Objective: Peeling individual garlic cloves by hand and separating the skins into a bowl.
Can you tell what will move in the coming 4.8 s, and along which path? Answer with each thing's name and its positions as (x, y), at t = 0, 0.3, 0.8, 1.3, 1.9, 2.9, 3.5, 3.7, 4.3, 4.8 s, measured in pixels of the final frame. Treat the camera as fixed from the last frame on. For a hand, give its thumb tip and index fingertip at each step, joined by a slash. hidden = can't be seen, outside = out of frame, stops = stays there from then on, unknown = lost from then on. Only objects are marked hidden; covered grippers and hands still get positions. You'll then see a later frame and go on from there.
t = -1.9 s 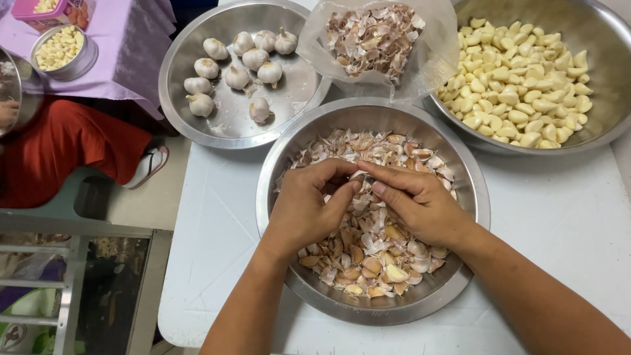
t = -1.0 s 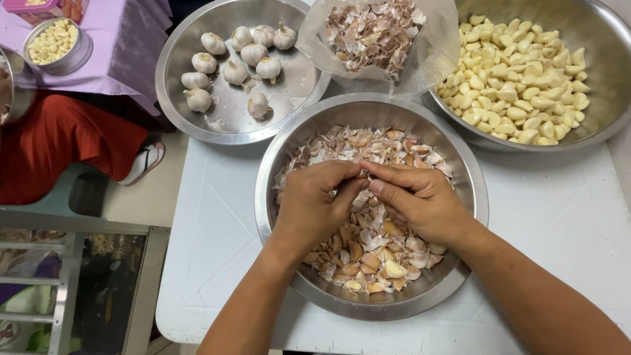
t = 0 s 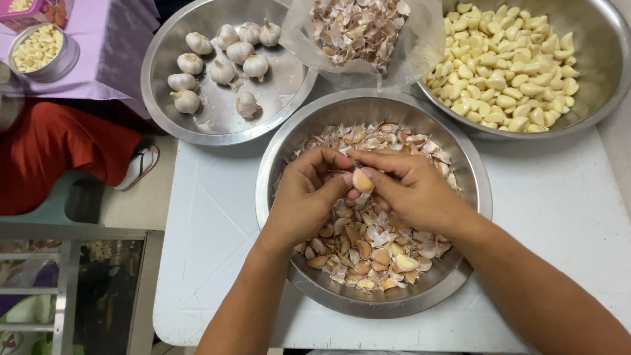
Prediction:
yellowish garlic clove: (363, 180) (360, 177) (355, 172) (350, 168) (354, 162) (346, 156) (351, 157) (355, 158) (351, 168) (349, 165)
small metal paring knife: (359, 166) hidden hidden hidden hidden (413, 221) stops
left hand: (350, 178)/(351, 164) (345, 183)/(351, 170) (357, 230)/(366, 224) (339, 164)/(349, 155) (358, 169)/(354, 155) (350, 168)/(340, 151) (350, 166)/(345, 155) (351, 168)/(351, 161) (358, 173)/(353, 154) (350, 168)/(357, 155)
right hand: (366, 171)/(352, 148) (366, 167)/(353, 149) (383, 184)/(376, 179) (373, 176)/(356, 156) (379, 176)/(364, 151) (370, 172)/(355, 147) (374, 170)/(358, 147) (374, 169)/(361, 149) (375, 172)/(362, 153) (379, 160)/(367, 143)

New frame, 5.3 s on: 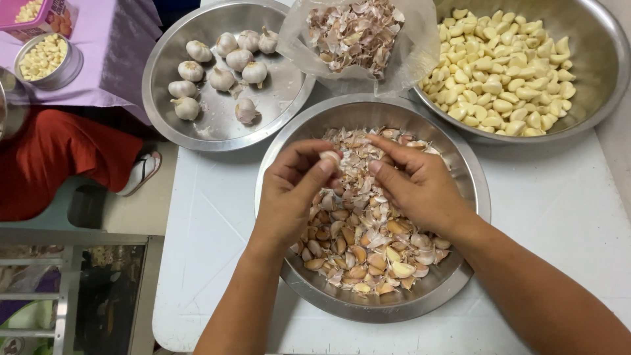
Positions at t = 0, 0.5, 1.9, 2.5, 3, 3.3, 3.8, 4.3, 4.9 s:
yellowish garlic clove: (330, 158) (339, 167) (343, 172) (351, 181) (355, 150) (349, 180) (349, 175) (349, 171) (344, 166)
left hand: (329, 162)/(329, 145) (341, 173)/(335, 160) (342, 174)/(338, 169) (348, 182)/(349, 169) (356, 185)/(353, 161) (360, 184)/(361, 167) (341, 167)/(341, 158) (347, 175)/(343, 159) (341, 170)/(338, 158)
right hand: (379, 170)/(369, 144) (368, 189)/(353, 160) (364, 187)/(349, 161) (373, 177)/(360, 157) (373, 181)/(358, 162) (371, 185)/(357, 167) (374, 181)/(359, 152) (370, 177)/(356, 155) (369, 187)/(355, 160)

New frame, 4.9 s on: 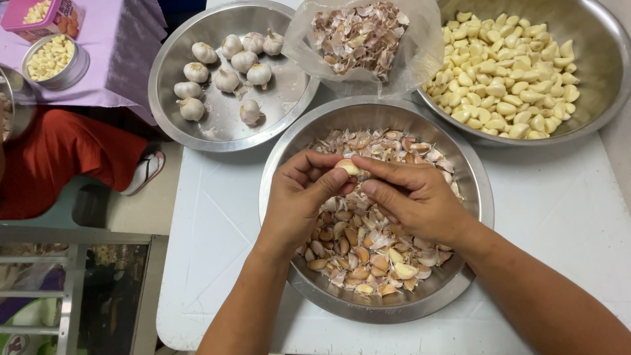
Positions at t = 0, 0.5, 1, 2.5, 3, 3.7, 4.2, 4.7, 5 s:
yellowish garlic clove: (347, 168) (353, 174) (355, 180) (351, 174) (353, 182) (347, 175) stops
left hand: (344, 171)/(341, 159) (348, 172)/(346, 158) (356, 178)/(354, 161) (347, 177)/(346, 167) (351, 181)/(355, 168) (348, 182)/(344, 163) (355, 184)/(342, 164) (362, 184)/(351, 172) (358, 180)/(346, 165)
right hand: (373, 189)/(358, 161) (374, 182)/(360, 159) (382, 167)/(370, 146) (372, 185)/(358, 165) (380, 173)/(369, 154) (371, 190)/(358, 159) (373, 188)/(357, 163) (375, 181)/(360, 161) (372, 189)/(357, 166)

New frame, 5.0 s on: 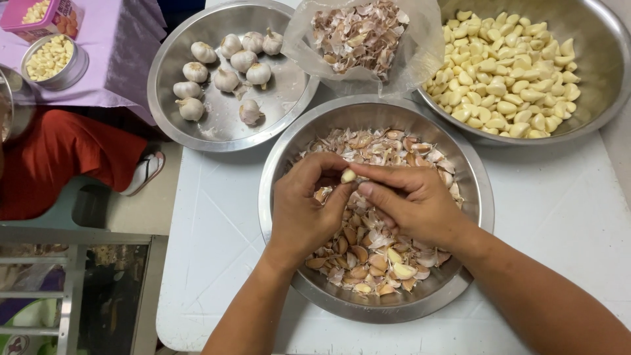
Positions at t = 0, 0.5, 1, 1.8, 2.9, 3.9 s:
left hand: (357, 181)/(346, 166) (351, 172)/(356, 164) (362, 177)/(357, 153) (376, 136)/(381, 126) (344, 200)/(352, 191) (359, 168)/(363, 152)
right hand: (372, 190)/(356, 167) (372, 184)/(361, 162) (384, 166)/(374, 149) (386, 178)/(370, 167) (382, 182)/(365, 174) (380, 183)/(365, 161)

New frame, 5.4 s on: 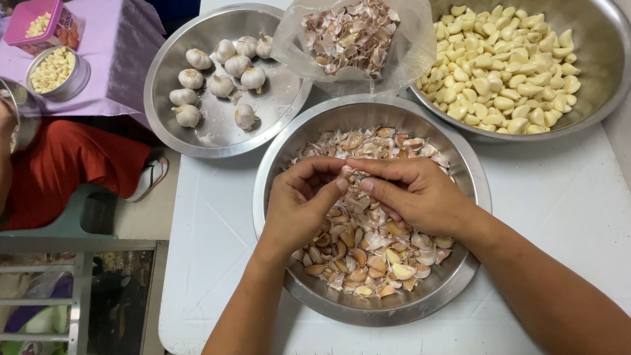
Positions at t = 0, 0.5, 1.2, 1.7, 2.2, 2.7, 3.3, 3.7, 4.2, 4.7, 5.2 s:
pale pink garlic clove: (346, 173) (346, 177) (345, 174) (343, 171) (341, 177) (346, 176) (345, 181) (337, 177) (339, 178) (346, 184) (335, 183)
left hand: (349, 182)/(345, 165) (352, 186)/(346, 174) (345, 182)/(344, 167) (341, 178)/(342, 162) (332, 174)/(336, 164) (351, 185)/(341, 158) (345, 192)/(338, 167) (339, 180)/(325, 174) (340, 180)/(326, 177) (345, 186)/(332, 181) (351, 195)/(337, 173)
right hand: (370, 184)/(353, 161) (364, 183)/(346, 161) (380, 159)/(371, 142) (365, 186)/(352, 156) (363, 190)/(344, 170) (364, 188)/(352, 172) (382, 160)/(373, 144) (364, 190)/(351, 160) (361, 194)/(346, 170) (362, 186)/(349, 166) (358, 187)/(343, 170)

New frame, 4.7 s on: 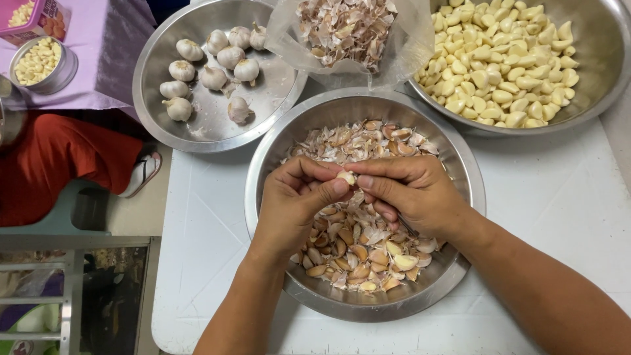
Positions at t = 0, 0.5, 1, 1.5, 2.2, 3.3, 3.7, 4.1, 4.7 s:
pale pink garlic clove: (346, 178) (335, 178) (344, 185) (332, 173) (336, 176) (338, 173) (347, 182) (338, 173) (336, 172)
left hand: (345, 181)/(332, 176) (351, 190)/(337, 168) (350, 202)/(348, 166) (332, 177)/(330, 158) (336, 177)/(332, 164) (338, 184)/(330, 166) (344, 191)/(333, 158) (336, 181)/(336, 161) (337, 179)/(326, 159)
right hand: (363, 180)/(349, 161) (358, 182)/(343, 165) (384, 148)/(374, 129) (362, 188)/(347, 156) (359, 193)/(341, 169) (362, 189)/(346, 165) (368, 174)/(355, 156) (367, 172)/(354, 144) (357, 191)/(341, 163)

